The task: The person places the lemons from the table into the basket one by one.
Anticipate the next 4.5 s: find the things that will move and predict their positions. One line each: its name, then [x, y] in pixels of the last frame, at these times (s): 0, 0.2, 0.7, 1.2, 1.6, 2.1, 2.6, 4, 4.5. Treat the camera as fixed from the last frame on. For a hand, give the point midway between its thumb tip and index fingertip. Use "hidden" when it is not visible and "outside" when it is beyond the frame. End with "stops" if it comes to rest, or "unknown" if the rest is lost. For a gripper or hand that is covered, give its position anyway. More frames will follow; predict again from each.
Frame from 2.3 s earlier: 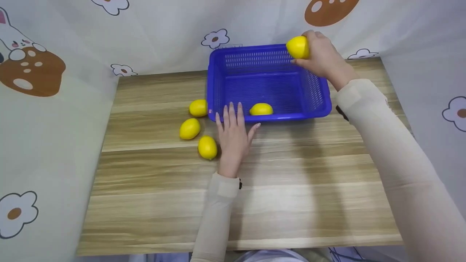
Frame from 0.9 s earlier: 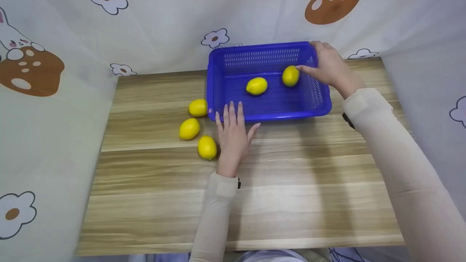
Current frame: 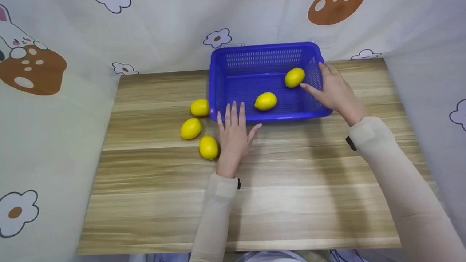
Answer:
right hand: [309, 74] [309, 77] [311, 83] [316, 89] [316, 96] stops

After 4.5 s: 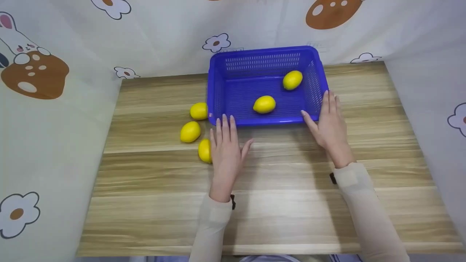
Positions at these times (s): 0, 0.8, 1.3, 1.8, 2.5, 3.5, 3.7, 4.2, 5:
yellow lemon: [207, 151] [207, 151] [207, 151] [207, 151] [207, 151] [209, 150] [209, 149] [210, 150] [215, 145]
left hand: [240, 130] [225, 139] [216, 144] [211, 147] [210, 148] [207, 150] [207, 149] [209, 150] [213, 146]

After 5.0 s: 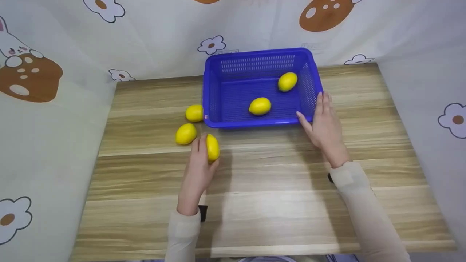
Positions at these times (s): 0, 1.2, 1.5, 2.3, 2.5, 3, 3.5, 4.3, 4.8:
yellow lemon: [210, 147] [214, 138] [214, 134] [217, 123] [217, 120] [218, 113] [220, 104] [223, 96] [225, 91]
left hand: [209, 148] [212, 139] [213, 135] [217, 123] [218, 121] [219, 114] [221, 105] [223, 97] [225, 93]

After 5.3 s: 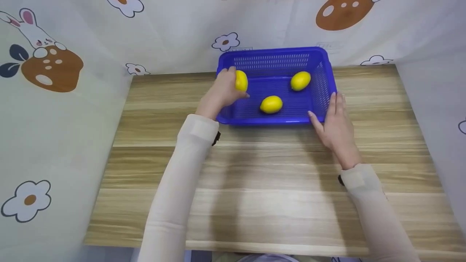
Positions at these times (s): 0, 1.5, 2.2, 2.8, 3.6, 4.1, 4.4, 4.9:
yellow lemon: [240, 82] [238, 105] stops
left hand: [239, 84] [237, 78] [234, 86] [228, 94] [226, 102] [226, 107] [225, 110] [219, 116]

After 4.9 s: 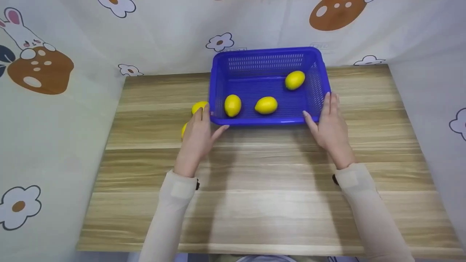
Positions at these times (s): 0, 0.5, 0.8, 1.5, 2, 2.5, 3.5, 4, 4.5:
yellow lemon: [186, 131] [186, 131] [186, 131] [186, 131] [186, 131] [194, 128] stops
left hand: [214, 117] [205, 121] [201, 122] [193, 125] [192, 126] [192, 126] [195, 128] stops

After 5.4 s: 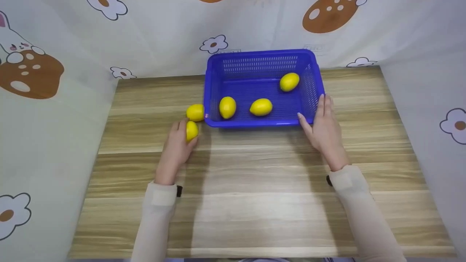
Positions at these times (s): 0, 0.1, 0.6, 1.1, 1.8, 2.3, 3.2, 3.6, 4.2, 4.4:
yellow lemon: [189, 131] [189, 131] [187, 131] [190, 131] [197, 125] [204, 121] [214, 112] [216, 109] [222, 102] [224, 99]
left hand: [190, 129] [190, 130] [189, 130] [190, 129] [200, 124] [206, 121] [218, 113] [219, 110] [225, 104] [226, 102]

